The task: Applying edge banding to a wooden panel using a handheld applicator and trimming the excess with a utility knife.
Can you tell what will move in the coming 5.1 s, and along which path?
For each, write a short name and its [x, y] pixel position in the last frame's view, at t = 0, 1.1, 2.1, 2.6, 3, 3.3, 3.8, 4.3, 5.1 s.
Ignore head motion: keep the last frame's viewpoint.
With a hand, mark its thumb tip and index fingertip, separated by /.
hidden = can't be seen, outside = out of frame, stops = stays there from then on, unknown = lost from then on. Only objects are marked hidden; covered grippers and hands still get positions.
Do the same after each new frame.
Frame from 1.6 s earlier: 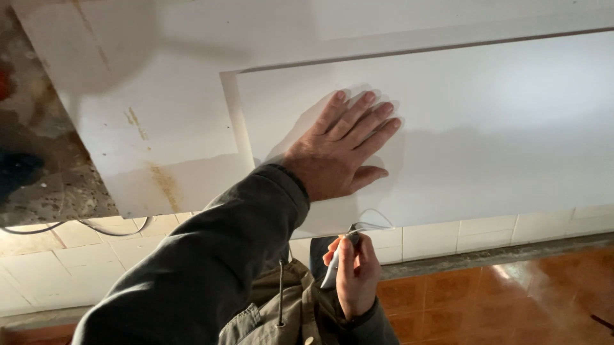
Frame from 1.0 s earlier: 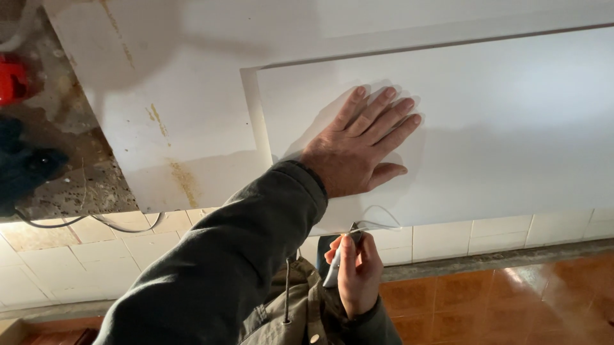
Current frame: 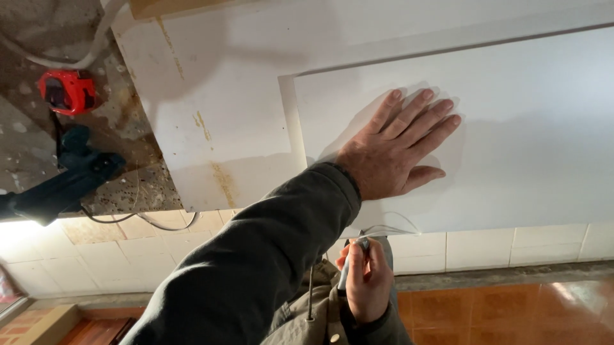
grey utility knife: [350, 262] [327, 262] [328, 261] [326, 261] hidden hidden hidden hidden [388, 300]
left hand: [444, 177]/[458, 116] [439, 177]/[451, 118] [440, 176]/[453, 117] [439, 176]/[451, 118] [436, 174]/[449, 117] [434, 172]/[446, 115] [434, 170]/[446, 114] [436, 173]/[448, 118] [315, 230]/[318, 225]
right hand: [354, 244]/[349, 245] [326, 249]/[324, 249] [318, 252]/[317, 246] [317, 252]/[316, 245] [307, 251]/[308, 235] [305, 245]/[301, 233] [304, 249]/[301, 237] [305, 254]/[302, 241] [395, 297]/[391, 287]

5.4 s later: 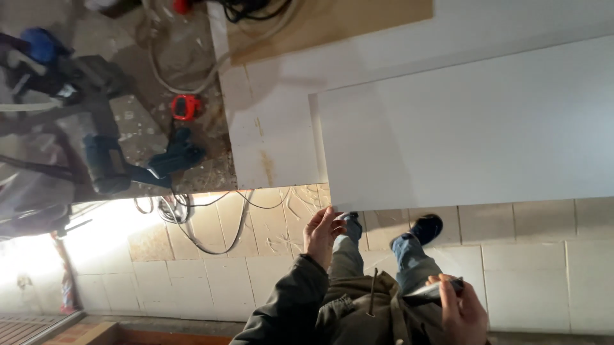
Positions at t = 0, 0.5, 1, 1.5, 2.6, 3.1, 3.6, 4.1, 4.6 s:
white rectangular wooden panel: [475, 132] [475, 132] [475, 132] [454, 138] [518, 140] outside outside [189, 266] [359, 212]
grey utility knife: [436, 289] [577, 321] outside outside outside outside outside [533, 196] outside
left hand: [328, 209]/[335, 209] [319, 208]/[315, 204] [358, 209]/[359, 212] [442, 206]/[435, 211] [558, 206]/[567, 183] outside outside outside [332, 276]/[335, 269]
right hand: [445, 285]/[442, 277] [599, 313]/[584, 300] outside outside outside unknown

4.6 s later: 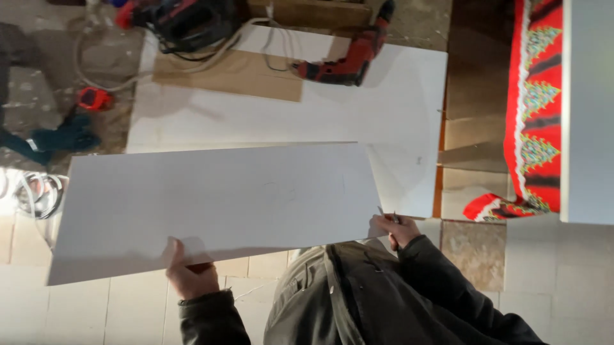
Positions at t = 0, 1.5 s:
white rectangular wooden panel: [221, 206] [319, 181]
grey utility knife: [393, 224] [475, 223]
left hand: [175, 242]/[181, 238] [390, 155]/[377, 133]
right hand: [380, 219]/[378, 223] [478, 208]/[469, 210]

